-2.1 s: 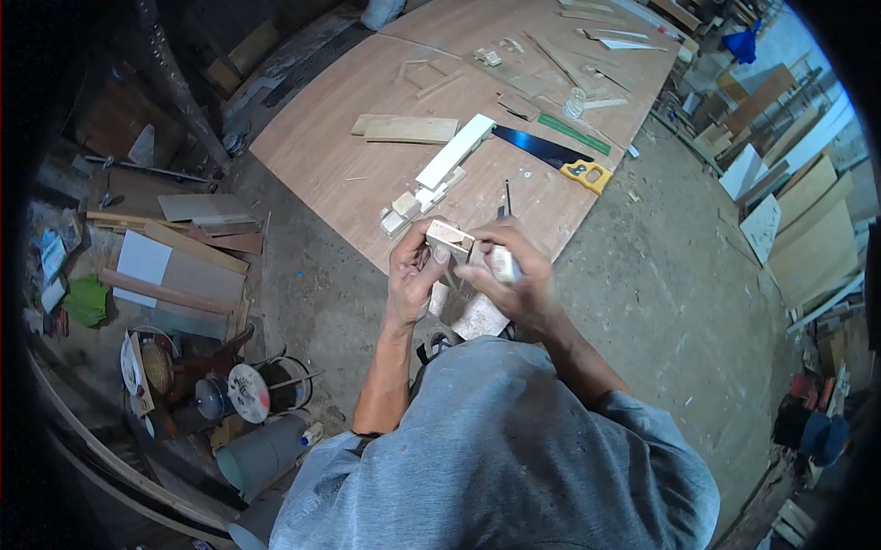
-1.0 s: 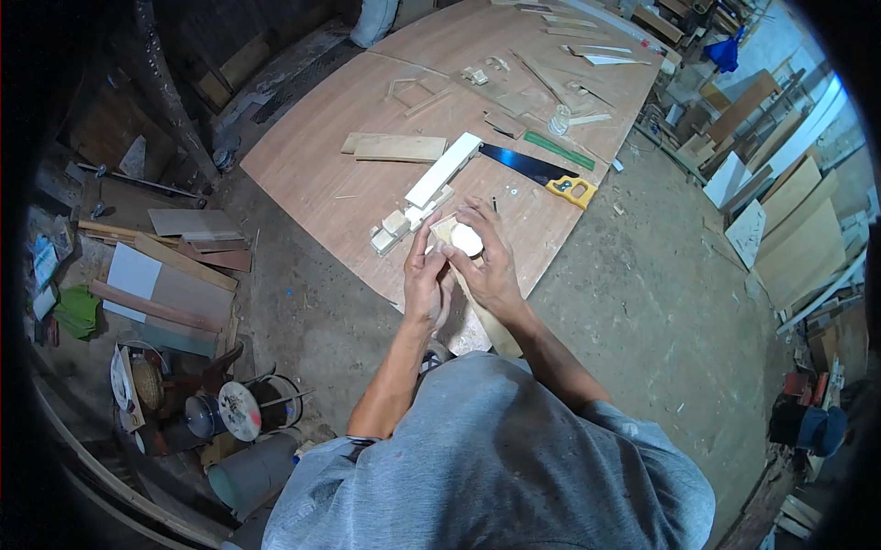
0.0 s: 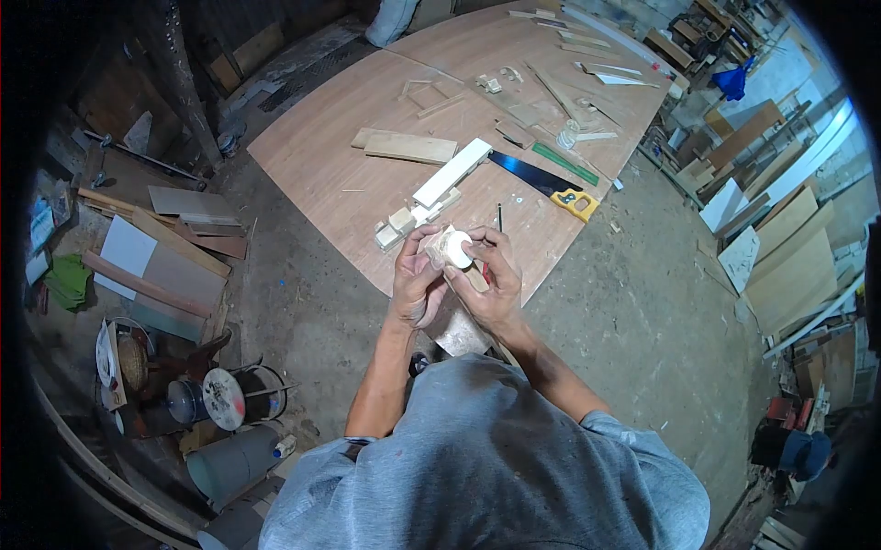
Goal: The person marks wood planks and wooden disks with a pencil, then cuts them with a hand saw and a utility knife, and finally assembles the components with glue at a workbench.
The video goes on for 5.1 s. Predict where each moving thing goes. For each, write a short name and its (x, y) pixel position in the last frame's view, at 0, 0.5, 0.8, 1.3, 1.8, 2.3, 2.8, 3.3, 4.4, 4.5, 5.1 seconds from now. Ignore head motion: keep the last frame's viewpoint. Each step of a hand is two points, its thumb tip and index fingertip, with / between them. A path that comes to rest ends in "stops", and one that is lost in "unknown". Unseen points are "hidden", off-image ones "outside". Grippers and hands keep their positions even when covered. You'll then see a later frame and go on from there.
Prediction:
long narrow wooden plank: (475, 282) (456, 291) (450, 296) (443, 292) (443, 289) (435, 292) (438, 289) (435, 295) (459, 296) stops
round pale wooden disk: (458, 249) (437, 262) (429, 270) (425, 267) (424, 262) (420, 259) (430, 256) (424, 261) (432, 237) (429, 235) (434, 221)
left hand: (441, 260)/(437, 226) (423, 273)/(418, 238) (416, 277)/(408, 241) (411, 279)/(406, 242) (413, 276)/(410, 238) (405, 272)/(404, 240) (412, 269)/(417, 239) (408, 275)/(416, 233) (426, 244)/(426, 225) (422, 238)/(427, 224) (430, 220)/(433, 219)
right hand: (448, 272)/(464, 245) (432, 284)/(445, 257) (424, 290)/(438, 267) (421, 291)/(429, 266) (422, 287)/(428, 257) (418, 296)/(423, 253) (431, 285)/(436, 251) (432, 280)/(432, 254) (434, 247)/(458, 220) (431, 244)/(456, 220) (440, 247)/(453, 211)

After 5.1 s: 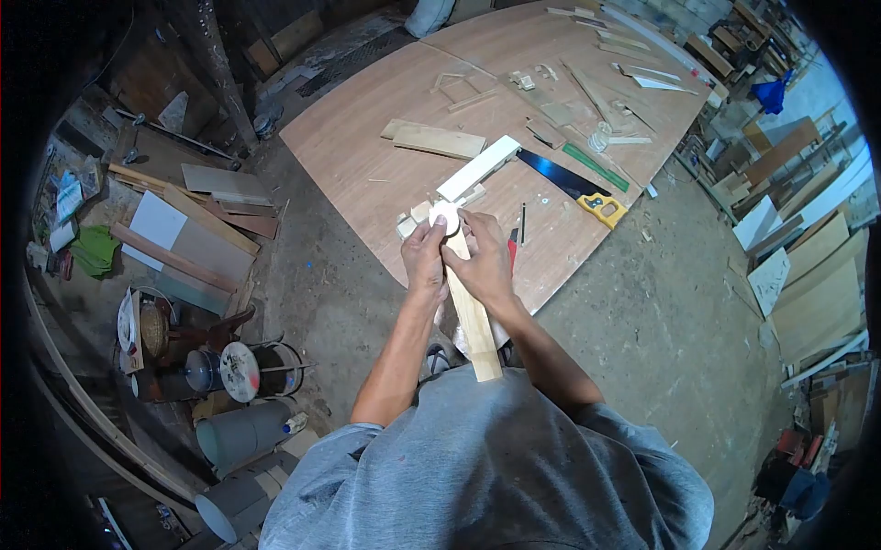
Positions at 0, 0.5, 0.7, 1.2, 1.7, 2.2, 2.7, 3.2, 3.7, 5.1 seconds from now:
long narrow wooden plank: (467, 298) (478, 295) (479, 293) (473, 287) (463, 288) (458, 296) (452, 282) (426, 298) (426, 288) (469, 278)
round pale wooden disk: (445, 219) (467, 210) (467, 210) (460, 204) (448, 205) (443, 212) (429, 210) (400, 232) (406, 226) (469, 210)
dark green pencil: (523, 223) (523, 223) (523, 223) (523, 223) (523, 223) (523, 223) (523, 223) (523, 223) (533, 190) (511, 150)
left hand: (441, 217)/(446, 216) (468, 210)/(463, 216) (468, 207)/(462, 218) (460, 205)/(457, 212) (448, 204)/(446, 207) (442, 211)/(440, 211) (426, 209)/(432, 209) (399, 233)/(410, 220) (406, 227)/(407, 212) (465, 208)/(471, 192)
right hand: (448, 244)/(464, 210) (458, 219)/(481, 212) (459, 215)/(482, 212) (450, 212)/(476, 205) (452, 215)/(466, 204) (447, 223)/(461, 209) (445, 238)/(465, 204) (516, 233)/(527, 232) (516, 203)/(518, 201) (483, 170)/(486, 167)

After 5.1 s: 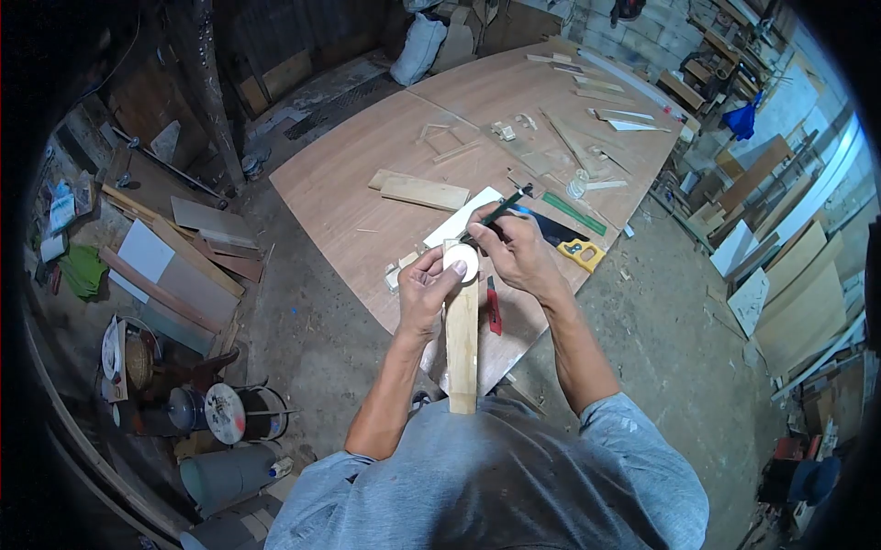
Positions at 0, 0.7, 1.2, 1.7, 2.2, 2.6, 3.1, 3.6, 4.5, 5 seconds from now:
long narrow wooden plank: (463, 327) (467, 326) (465, 327) (455, 321) (457, 320) (450, 315) (447, 319) (446, 324) (443, 338) (441, 342)
round pale wooden disk: (461, 264) (472, 259) (472, 261) (457, 255) (457, 255) (447, 248) (439, 246) (436, 251) (431, 260) (428, 265)
dark green pencil: (501, 209) (466, 189) (447, 199) (455, 186) (483, 199) (485, 241) (471, 266) (457, 280) (421, 326) (414, 330)
left hand: (458, 263)/(462, 248) (473, 262)/(471, 244) (473, 261)/(471, 241) (458, 256)/(457, 240) (457, 255)/(457, 240) (446, 248)/(450, 238) (438, 247)/(443, 241) (435, 252)/(439, 249) (430, 260)/(432, 262) (429, 264)/(430, 267)
right hand: (476, 228)/(478, 225) (468, 217)/(476, 211) (450, 228)/(465, 227) (463, 212)/(469, 214) (474, 220)/(474, 224) (477, 248)/(475, 243) (461, 265)/(460, 260) (455, 271)/(454, 267) (431, 300)/(428, 291) (427, 305)/(420, 293)

